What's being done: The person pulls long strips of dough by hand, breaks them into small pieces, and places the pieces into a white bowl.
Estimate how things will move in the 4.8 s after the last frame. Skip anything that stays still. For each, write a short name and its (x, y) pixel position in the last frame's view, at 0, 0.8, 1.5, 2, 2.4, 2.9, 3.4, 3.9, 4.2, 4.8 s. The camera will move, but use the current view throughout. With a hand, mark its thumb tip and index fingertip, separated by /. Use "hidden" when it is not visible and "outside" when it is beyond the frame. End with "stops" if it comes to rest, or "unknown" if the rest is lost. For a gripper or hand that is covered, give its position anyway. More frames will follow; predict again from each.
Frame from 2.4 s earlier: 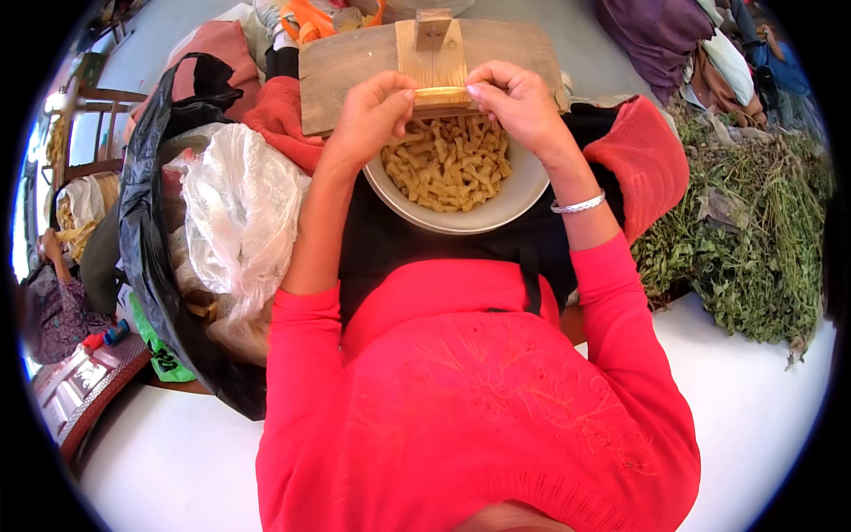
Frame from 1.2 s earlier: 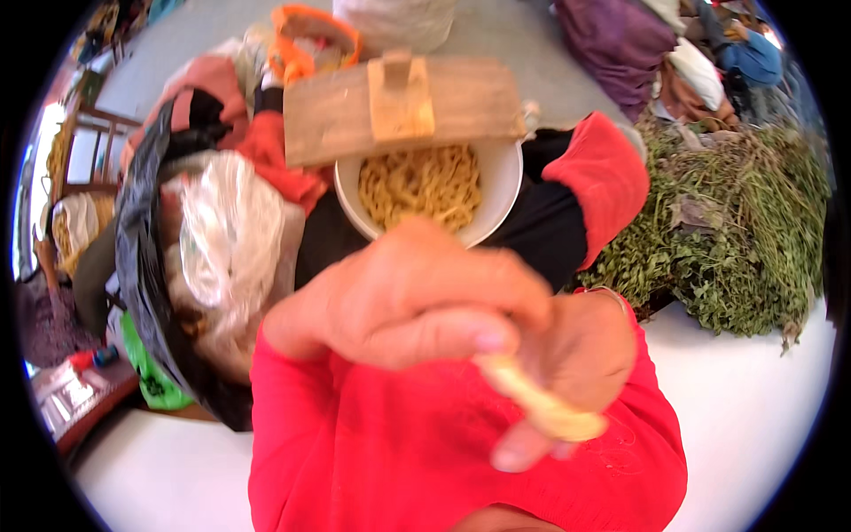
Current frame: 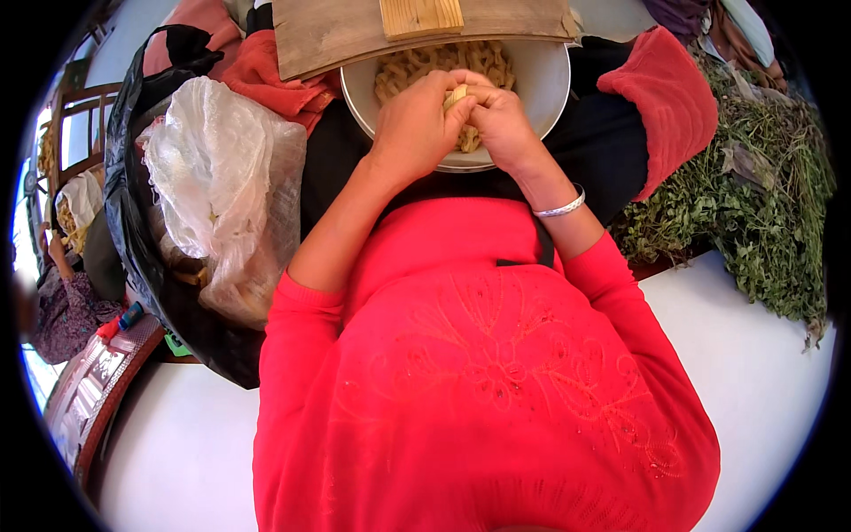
long pale yellow dough strip: (459, 101) (445, 79) (425, 1) (422, 44) (518, 102) (655, 89) (468, 66) (459, 95) (457, 98) (450, 95)
left hand: (466, 101)/(457, 87) (424, 92)/(420, 86) (390, 9)/(394, 11) (407, 44)/(404, 46) (493, 121)/(488, 131) (591, 110)/(607, 80) (464, 87)/(465, 86) (465, 99)/(461, 79) (440, 86)/(450, 93) (432, 106)/(424, 101)
right hand: (456, 103)/(445, 104) (465, 76)/(459, 49) (473, 4)/(485, 23) (480, 36)/(480, 7) (528, 38)/(543, 48) (601, 76)/(569, 36) (471, 62)/(470, 57) (456, 99)/(443, 101) (463, 80)/(460, 73) (476, 100)/(477, 103)

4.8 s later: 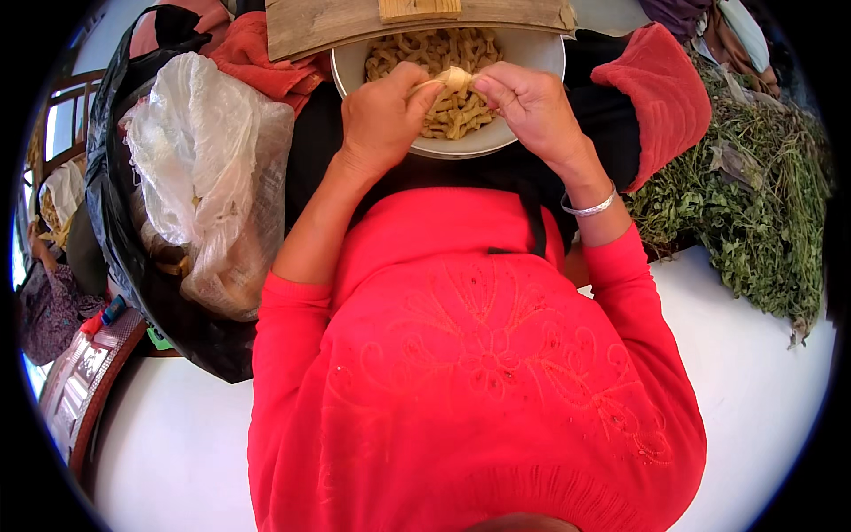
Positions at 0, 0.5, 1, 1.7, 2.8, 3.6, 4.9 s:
long pale yellow dough strip: (449, 80) (456, 79) outside (448, 75) (462, 81) (459, 65) (460, 67)
left hand: (430, 90)/(423, 85) (447, 83)/(441, 85) outside (451, 43)/(459, 59) (444, 89)/(447, 82) (455, 70)/(451, 69) (443, 62)/(443, 68)
right hand: (476, 85)/(477, 89) (465, 71)/(459, 76) outside (435, 19)/(453, 27) (456, 76)/(457, 87) (459, 74)/(454, 69) (477, 56)/(469, 57)

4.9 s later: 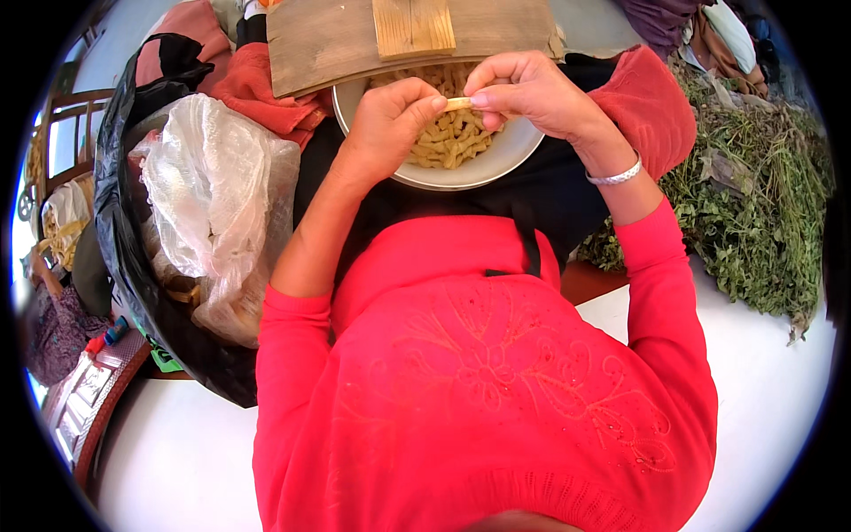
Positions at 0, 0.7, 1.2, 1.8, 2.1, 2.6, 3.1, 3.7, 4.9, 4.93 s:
long pale yellow dough strip: (456, 104) (382, 24) (468, 111) (466, 75) (459, 90) (457, 117) (453, 105) (458, 129) (463, 106) (462, 103)
left hand: (440, 99)/(440, 105) (380, 21)/(377, 23) (452, 109)/(458, 122) (478, 99)/(479, 94) (446, 109)/(443, 107) (463, 126)/(461, 105) (440, 110)/(453, 119) (448, 117)/(461, 141) (454, 111)/(446, 108) (452, 110)/(445, 108)
right hand: (472, 94)/(465, 94) (446, 28)/(446, 27) (465, 71)/(481, 79) (473, 74)/(458, 53) (464, 88)/(468, 93) (454, 115)/(442, 115) (460, 100)/(459, 96) (469, 119)/(465, 119) (472, 91)/(470, 99) (472, 92)/(472, 99)

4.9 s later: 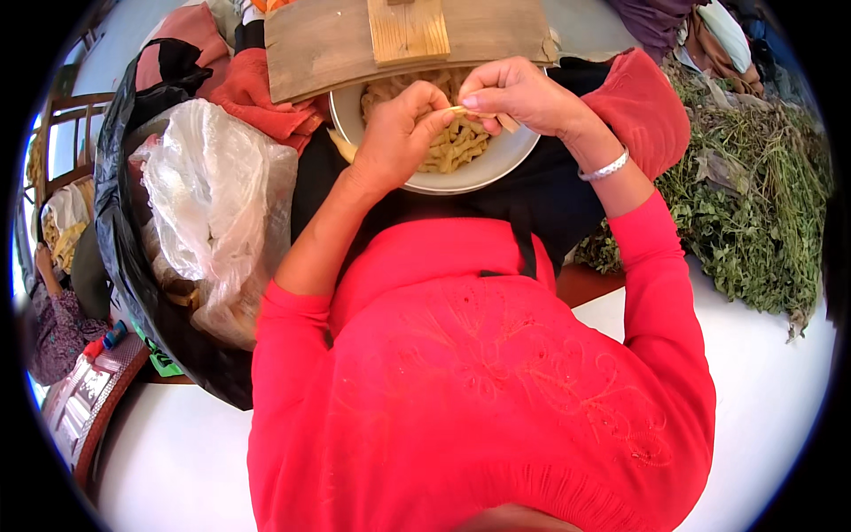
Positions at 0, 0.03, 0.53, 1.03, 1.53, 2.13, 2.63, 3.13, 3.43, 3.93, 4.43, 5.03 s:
long pale yellow dough strip: (456, 110) (455, 108) (412, 40) (382, 42) (426, 120) (448, 77) (437, 109) (433, 117) (441, 123) (445, 116) (453, 128) (467, 119)
left hand: (448, 115)/(440, 113) (446, 115)/(439, 113) (384, 43)/(388, 43) (374, 42)/(370, 45) (419, 73)/(411, 88) (452, 102)/(464, 89) (422, 123)/(427, 100) (442, 124)/(438, 109) (431, 113)/(446, 123) (437, 135)/(433, 130) (464, 140)/(466, 117) (438, 130)/(436, 127)
right hand: (464, 96)/(463, 104) (465, 97)/(465, 104) (444, 35)/(440, 38) (441, 39)/(439, 36) (427, 120)/(430, 129) (453, 75)/(435, 51) (430, 107)/(431, 126) (437, 123)/(428, 123) (445, 103)/(442, 103) (455, 109)/(469, 114) (472, 131)/(486, 141) (489, 89)/(478, 91)

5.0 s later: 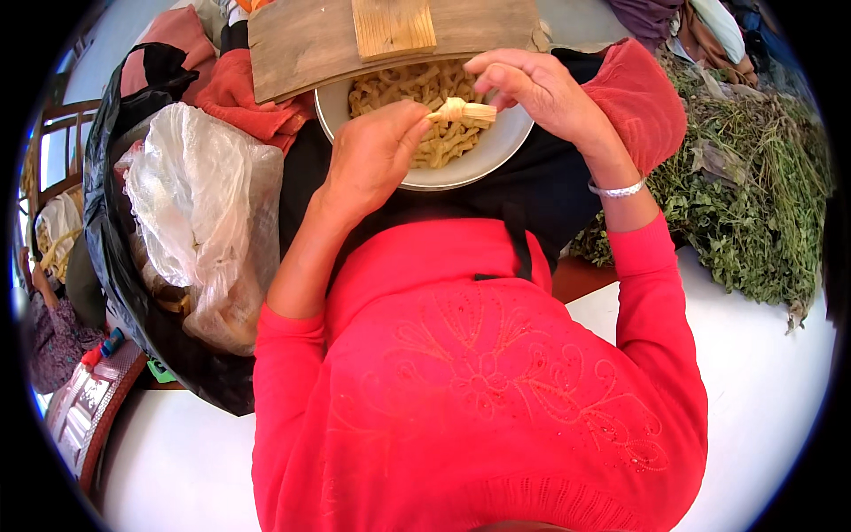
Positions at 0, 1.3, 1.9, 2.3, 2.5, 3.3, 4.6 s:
long pale yellow dough strip: (457, 112) (432, 72) (429, 168) hidden hidden hidden hidden
long pale yellow dough strip: hidden hidden hidden hidden (384, 152) (407, 140) (449, 133)
left hand: (427, 124)/(425, 121) outside (425, 170)/(423, 161) (402, 176)/(409, 161) (399, 176)/(403, 160) (393, 154)/(393, 132) (445, 139)/(443, 150)
right hand: (479, 81)/(468, 83) (450, 77)/(441, 64) (437, 171)/(459, 168) (407, 133)/(406, 130) (374, 134)/(379, 139) (421, 141)/(433, 135) (447, 106)/(458, 107)

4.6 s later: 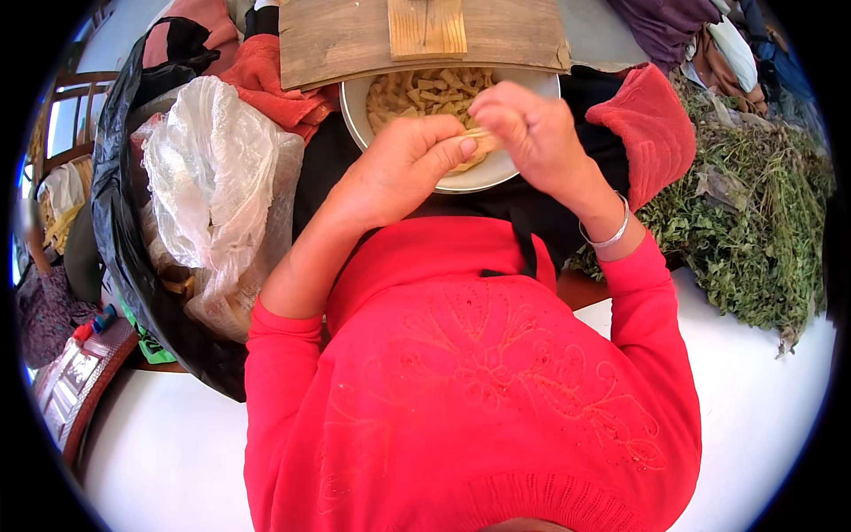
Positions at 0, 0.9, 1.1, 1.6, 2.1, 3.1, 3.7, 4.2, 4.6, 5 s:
long pale yellow dough strip: (476, 140) (479, 60) (463, 76) (467, 108) (459, 77) (431, 23) (484, 112) (567, 344) (522, 48) (483, 106)
left hand: (472, 145)/(468, 155) (485, 83)/(491, 82) (463, 97)/(461, 100) (461, 122)/(467, 87) (452, 68)/(461, 77) (404, 20)/(409, 23) (423, 58)/(428, 61) (600, 228)/(567, 187) (525, 88)/(531, 63) (463, 108)/(481, 84)
right hand: (478, 114)/(486, 116) (482, 51)/(467, 34) (474, 73)/(475, 72) (471, 101)/(453, 108) (470, 77)/(463, 69) (463, 16)/(456, 22) (431, 63)/(439, 60) (571, 346)/(539, 345) (516, 52)/(518, 15) (471, 96)/(460, 101)

